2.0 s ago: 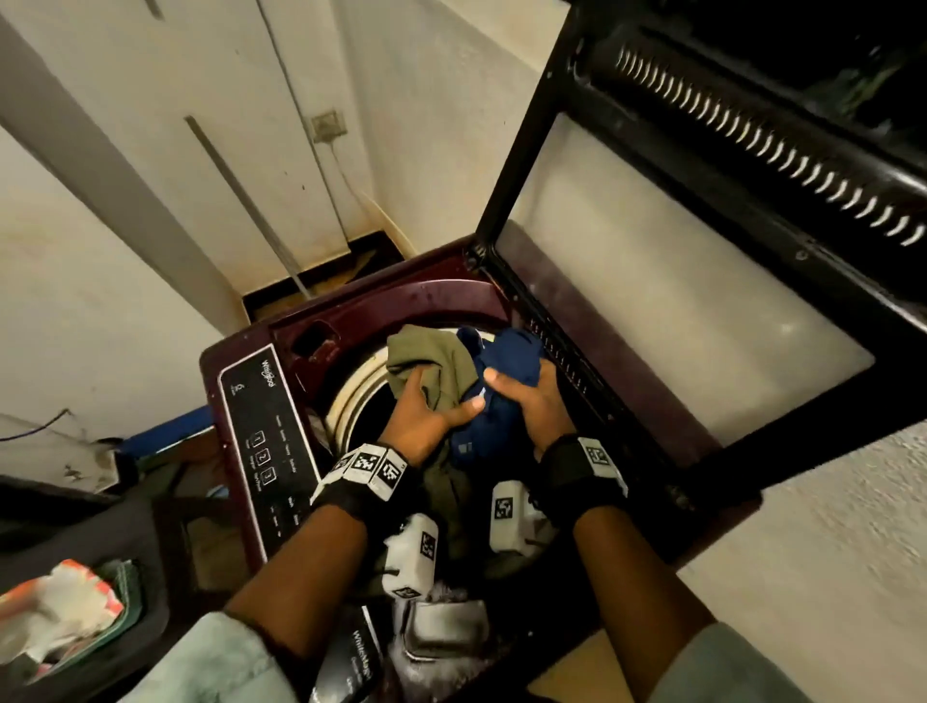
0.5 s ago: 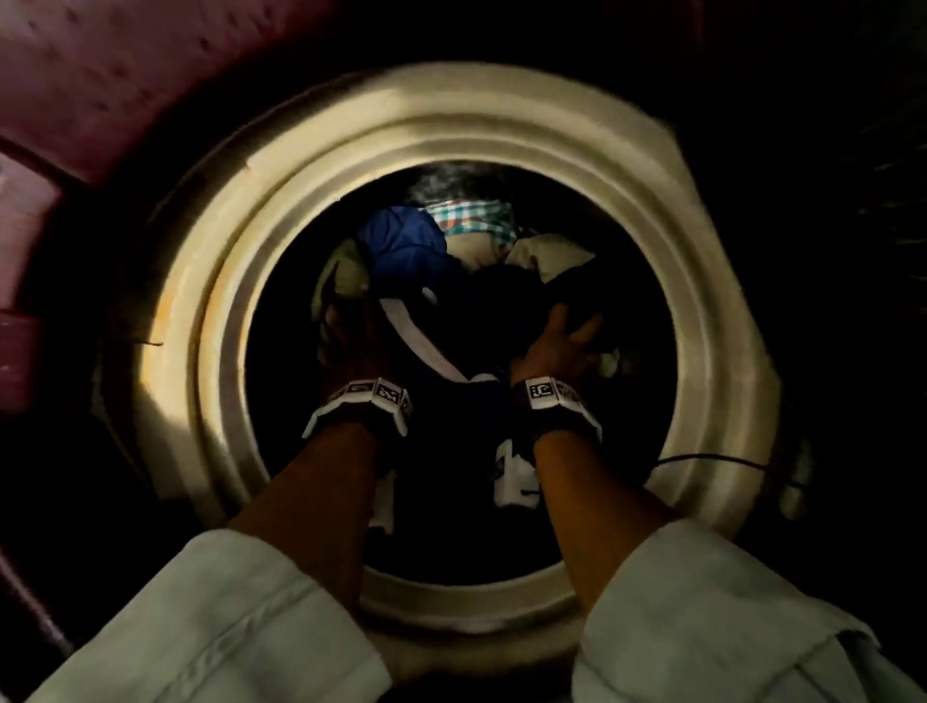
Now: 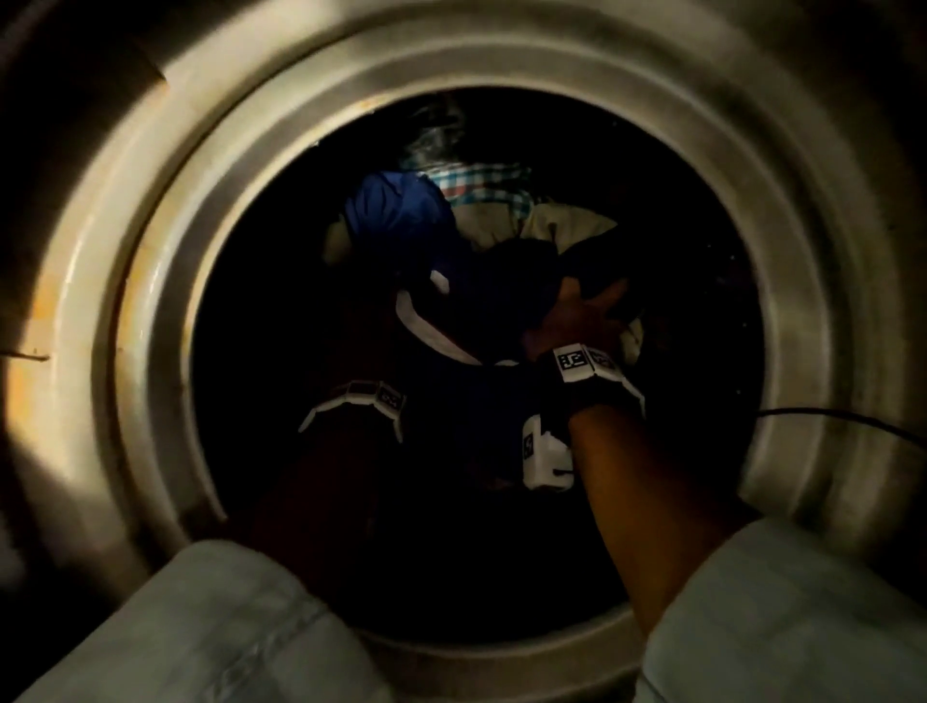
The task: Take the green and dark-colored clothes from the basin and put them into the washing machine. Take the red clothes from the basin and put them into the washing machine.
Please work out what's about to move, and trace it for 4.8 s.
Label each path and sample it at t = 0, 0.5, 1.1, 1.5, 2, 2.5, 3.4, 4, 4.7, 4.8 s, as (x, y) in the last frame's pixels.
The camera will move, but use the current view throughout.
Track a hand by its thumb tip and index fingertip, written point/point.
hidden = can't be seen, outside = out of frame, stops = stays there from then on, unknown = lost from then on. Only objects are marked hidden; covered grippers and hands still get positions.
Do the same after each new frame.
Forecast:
bundle of green and dark blue clothes: (435, 275) (450, 262) stops
red cloth: hidden hidden hidden hidden hidden hidden (640, 669) (622, 631) outside outside
right hand: (523, 330)/(561, 288) (531, 300)/(585, 266) unknown

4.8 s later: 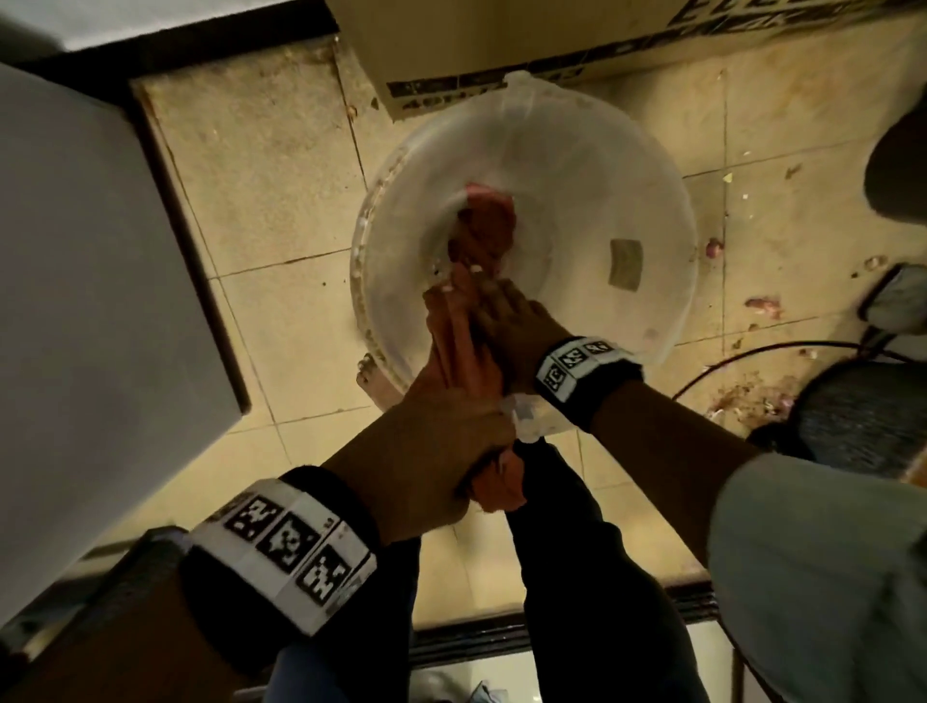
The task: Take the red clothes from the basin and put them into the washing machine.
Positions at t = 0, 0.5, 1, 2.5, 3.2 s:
red cloth: (471, 345) (474, 347) (479, 452) hidden hidden
left hand: (500, 465)/(510, 409) (381, 415)/(381, 405) (519, 520)/(473, 375) unknown
right hand: (472, 391)/(456, 290) (554, 305)/(560, 300) (505, 536)/(448, 449) unknown

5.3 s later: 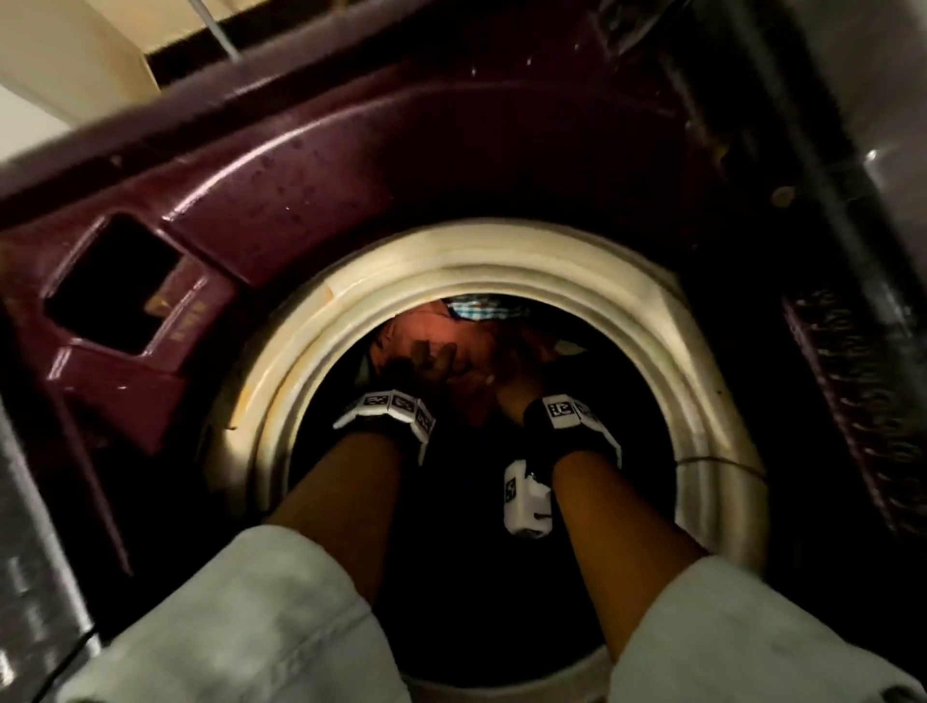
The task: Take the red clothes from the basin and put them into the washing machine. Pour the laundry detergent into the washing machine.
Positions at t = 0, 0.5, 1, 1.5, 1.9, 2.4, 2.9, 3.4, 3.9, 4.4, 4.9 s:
red cloth: (442, 355) (445, 397) (445, 397) (445, 397) (445, 397) hidden hidden hidden hidden hidden hidden
left hand: (446, 377)/(441, 353) (487, 458)/(488, 425) outside outside outside outside outside outside outside outside unknown
right hand: (492, 371)/(501, 332) (491, 445)/(478, 431) outside outside outside outside outside outside outside outside unknown

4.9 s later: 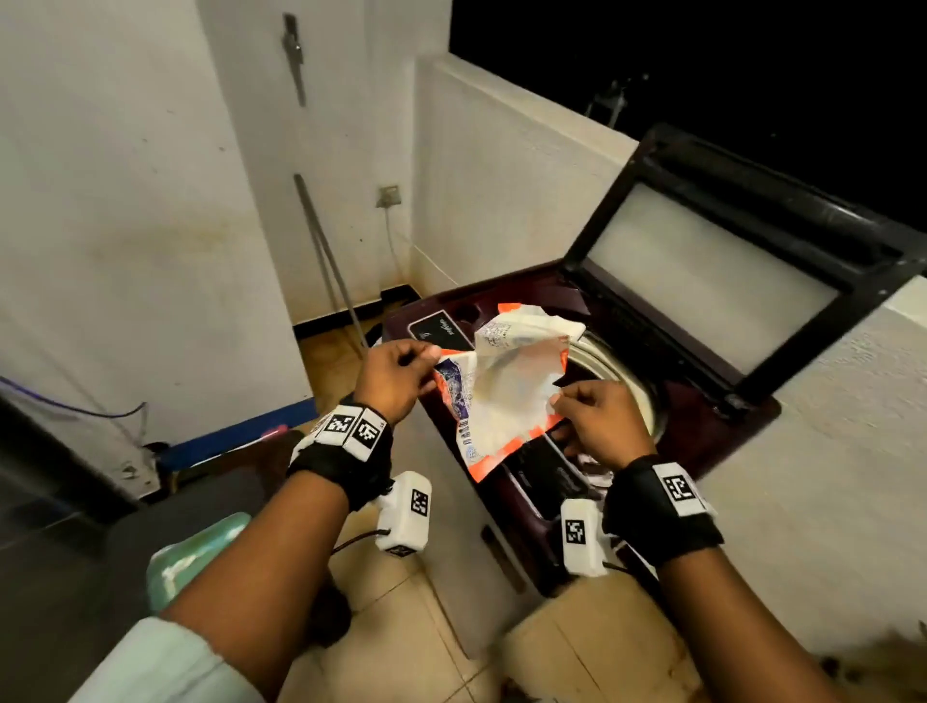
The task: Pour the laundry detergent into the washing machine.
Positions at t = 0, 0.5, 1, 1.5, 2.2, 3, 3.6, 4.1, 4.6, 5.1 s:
white and orange detergent packet: (507, 384) (667, 393) (672, 419) (680, 420) (678, 418) (677, 417) (680, 419) (699, 428) (715, 423) (713, 432)
left hand: (433, 351)/(440, 359) (605, 355)/(613, 365) (605, 387)/(608, 388) (612, 389)/(613, 391) (617, 390)/(623, 391) (620, 390)/(627, 392) (622, 385)/(624, 389) (634, 387)/(633, 391) (655, 387)/(654, 395) (662, 387)/(660, 393)
right hand: (553, 401)/(549, 414) (692, 416)/(690, 416) (680, 461)/(691, 458) (686, 455)/(705, 464) (681, 449)/(707, 460) (673, 455)/(695, 465) (675, 455)/(688, 466) (702, 441)/(702, 443) (692, 442)/(694, 456) (695, 440)/(688, 451)

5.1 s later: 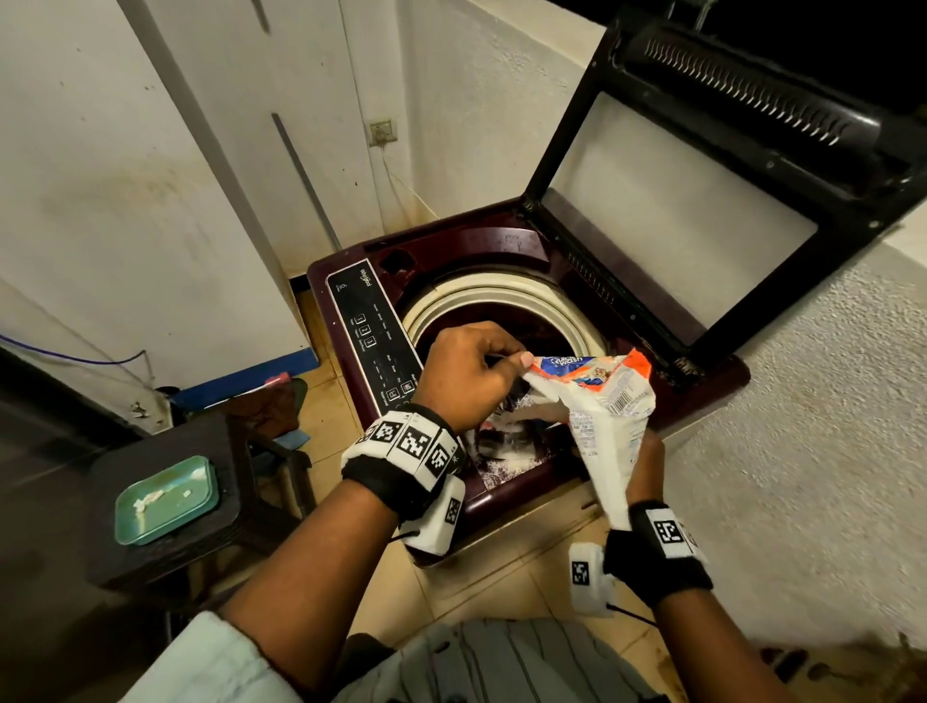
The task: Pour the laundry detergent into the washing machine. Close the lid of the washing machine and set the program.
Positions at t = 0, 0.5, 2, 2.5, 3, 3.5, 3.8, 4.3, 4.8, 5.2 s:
white and orange detergent packet: (591, 409) (568, 380) (70, 491) (125, 470) (135, 478) (63, 476) (63, 476) hidden hidden hidden
left hand: (527, 353)/(526, 360) (499, 341)/(504, 349) (48, 548)/(51, 552) (104, 509)/(104, 519) (104, 531)/(105, 540) (101, 480)/(102, 506) (135, 410)/(142, 415) (338, 305)/(341, 303) (496, 248)/(509, 237) (595, 162)/(626, 126)
right hand: (602, 414)/(593, 426) (589, 416)/(588, 402) (166, 471)/(140, 480) (182, 462)/(176, 468) (185, 467)/(186, 473) (155, 468)/(173, 474) (191, 403)/(215, 418) (392, 307)/(413, 326) (572, 249)/(580, 271) (666, 168)/(679, 177)

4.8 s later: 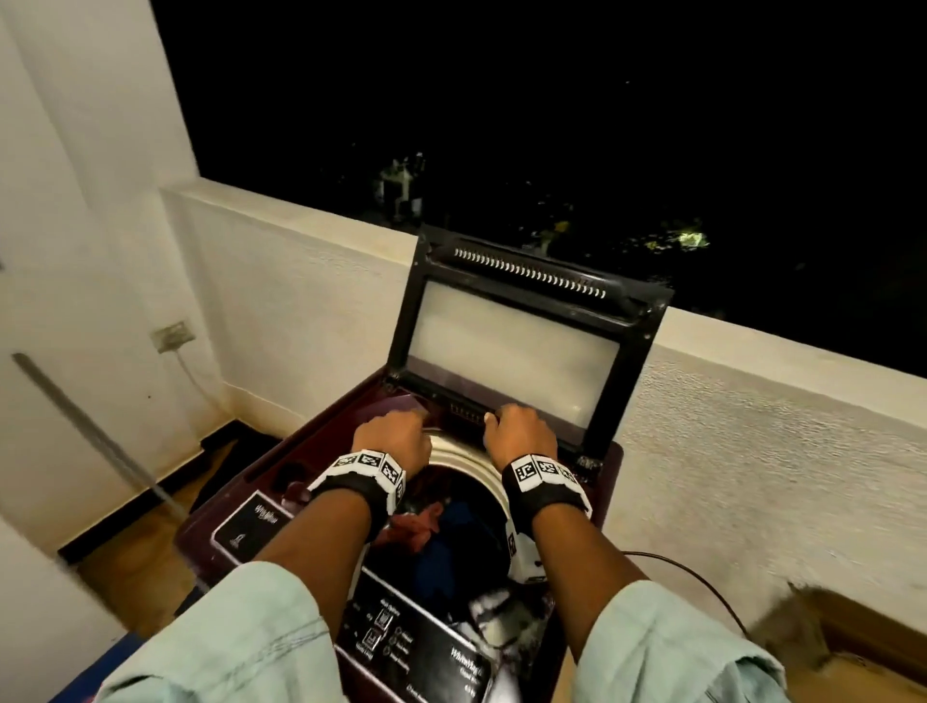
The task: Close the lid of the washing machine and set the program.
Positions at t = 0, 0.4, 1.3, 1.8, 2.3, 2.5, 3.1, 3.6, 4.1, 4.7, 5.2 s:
washing machine lid with window: (516, 348) (516, 348) (511, 355) (499, 348) (474, 362) (451, 382) (430, 456) (435, 466) stops
left hand: (424, 435)/(425, 420) (464, 338)/(473, 309) (535, 274)/(539, 250) (522, 277)/(527, 246) (476, 289)/(489, 278) (438, 332)/(449, 330) (363, 526)/(368, 505) (362, 543)/(364, 542) (288, 569)/(316, 499) (286, 570)/(306, 482) (287, 577)/(308, 488)
right hand: (489, 414)/(498, 427) (522, 334)/(529, 336) (550, 281)/(576, 256) (539, 290)/(565, 259) (503, 315)/(531, 292) (470, 351)/(494, 347) (402, 559)/(420, 548) (422, 585)/(421, 565) (441, 623)/(473, 600) (436, 635)/(469, 602) (447, 638)/(473, 614)

